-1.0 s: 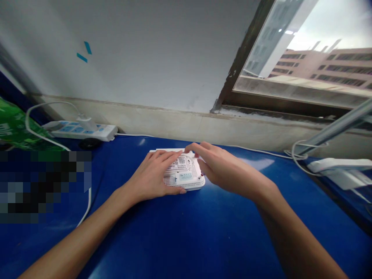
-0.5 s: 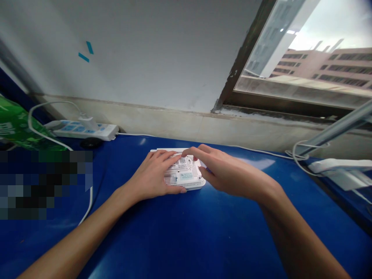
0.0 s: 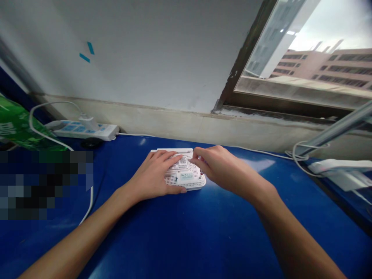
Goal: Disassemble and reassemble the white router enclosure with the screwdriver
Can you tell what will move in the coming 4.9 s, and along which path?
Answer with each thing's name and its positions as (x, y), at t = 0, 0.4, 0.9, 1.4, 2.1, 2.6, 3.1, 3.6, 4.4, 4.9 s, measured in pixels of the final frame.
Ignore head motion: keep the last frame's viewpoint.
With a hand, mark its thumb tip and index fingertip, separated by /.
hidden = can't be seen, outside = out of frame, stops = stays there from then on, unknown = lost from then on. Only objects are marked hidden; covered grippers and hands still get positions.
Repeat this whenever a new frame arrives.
right hand: (196, 161)/(198, 165) (200, 165)/(194, 163) (198, 164)/(196, 167) (201, 166)/(194, 166) (199, 166)/(200, 168) (202, 166)/(195, 165) (200, 169)/(195, 163) (200, 163)/(201, 169) stops

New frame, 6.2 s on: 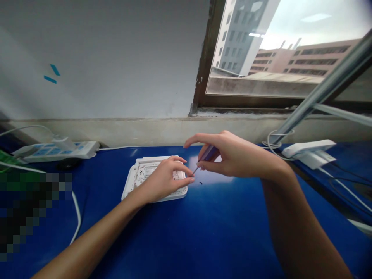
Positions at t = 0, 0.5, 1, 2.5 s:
translucent purple screwdriver handle: (209, 154) (230, 151) (229, 150) (187, 184)
screwdriver shaft with red collar: (197, 168) (224, 167) (222, 167) (171, 170)
small black screw: (192, 175) (201, 180) (203, 180) hidden
left hand: (194, 181)/(193, 175) (200, 179)/(204, 181) (199, 178)/(202, 176) (159, 179)/(159, 182)
right hand: (203, 164)/(185, 151) (226, 162)/(210, 147) (223, 161)/(209, 147) (184, 176)/(184, 167)

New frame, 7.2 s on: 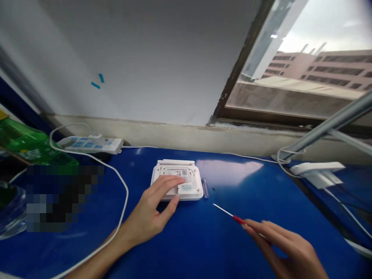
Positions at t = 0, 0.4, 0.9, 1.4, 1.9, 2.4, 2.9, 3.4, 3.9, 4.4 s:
translucent purple screwdriver handle: (205, 188) (205, 188) (205, 184) (203, 176) (201, 180) (194, 185) (195, 191) (212, 179) (213, 186) hidden
screwdriver shaft with red collar: hidden (186, 204) (180, 178) (172, 172) (171, 178) (178, 185) (180, 192) (196, 176) (197, 196) hidden
left hand: (176, 196)/(186, 180) (177, 208)/(185, 206) (176, 185)/(181, 183) (164, 173)/(172, 171) (163, 180)/(170, 177) (167, 188)/(175, 185) (175, 197)/(180, 189) (162, 180)/(171, 173) (172, 210)/(181, 186) (180, 206)/(183, 184)

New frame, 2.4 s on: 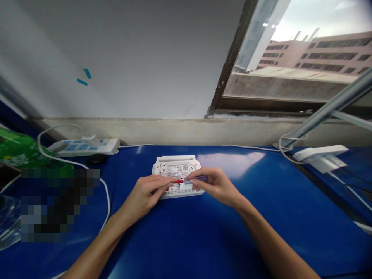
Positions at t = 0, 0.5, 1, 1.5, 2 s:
translucent purple screwdriver handle: (196, 179) (197, 186) (214, 171) (216, 179) hidden
screwdriver shaft with red collar: (179, 181) (181, 188) (198, 170) (200, 190) hidden
left hand: (168, 185)/(176, 181) (177, 193)/(182, 185) (162, 177)/(172, 169) (176, 208)/(183, 182) (183, 203)/(184, 179)
right hand: (192, 182)/(187, 179) (187, 191)/(183, 185) (203, 172)/(200, 170) (206, 189)/(195, 181) (193, 185)/(186, 184)

